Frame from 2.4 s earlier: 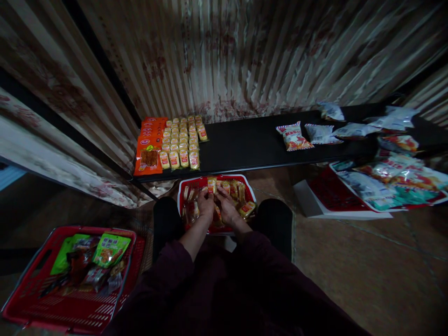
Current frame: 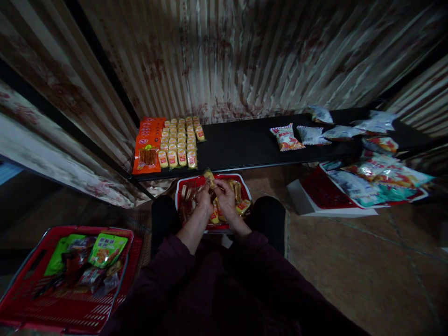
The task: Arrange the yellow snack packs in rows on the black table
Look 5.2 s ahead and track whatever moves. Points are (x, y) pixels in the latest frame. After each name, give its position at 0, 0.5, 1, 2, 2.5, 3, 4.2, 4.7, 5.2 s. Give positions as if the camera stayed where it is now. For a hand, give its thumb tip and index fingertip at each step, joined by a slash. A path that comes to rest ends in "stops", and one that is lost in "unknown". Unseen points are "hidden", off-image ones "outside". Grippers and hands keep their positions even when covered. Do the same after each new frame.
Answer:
yellow snack pack with red label: (210, 179) (211, 179) (213, 177) (212, 169) (213, 166) (211, 155) (205, 137) stops
right hand: (215, 186)/(213, 182) (214, 185)/(212, 182) (217, 183)/(217, 180) (216, 174)/(216, 170) (218, 171)/(217, 167) (216, 160)/(214, 158) (210, 145)/(208, 142) stops

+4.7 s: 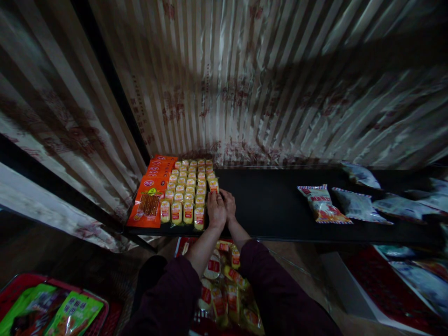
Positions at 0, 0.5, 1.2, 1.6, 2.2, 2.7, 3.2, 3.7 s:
left hand: (220, 197)/(220, 192) (218, 197)/(218, 191) (217, 194)/(214, 190) (217, 195)/(215, 188) (218, 197)/(215, 189) (219, 198)/(215, 190) (222, 204)/(218, 195) (227, 225)/(224, 213)
right hand: (219, 197)/(217, 191) (218, 195)/(217, 189) (215, 190)/(215, 183) (215, 189)/(214, 184) (216, 191)/(212, 184) (215, 191)/(212, 185) (219, 197)/(219, 190) (224, 215)/(219, 208)

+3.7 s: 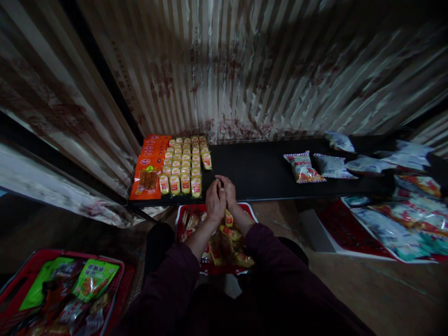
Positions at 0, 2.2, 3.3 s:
left hand: (222, 190)/(219, 181) (231, 224)/(227, 214) (224, 228)/(221, 221)
right hand: (219, 183)/(215, 178) (233, 221)/(229, 211) (228, 226)/(229, 219)

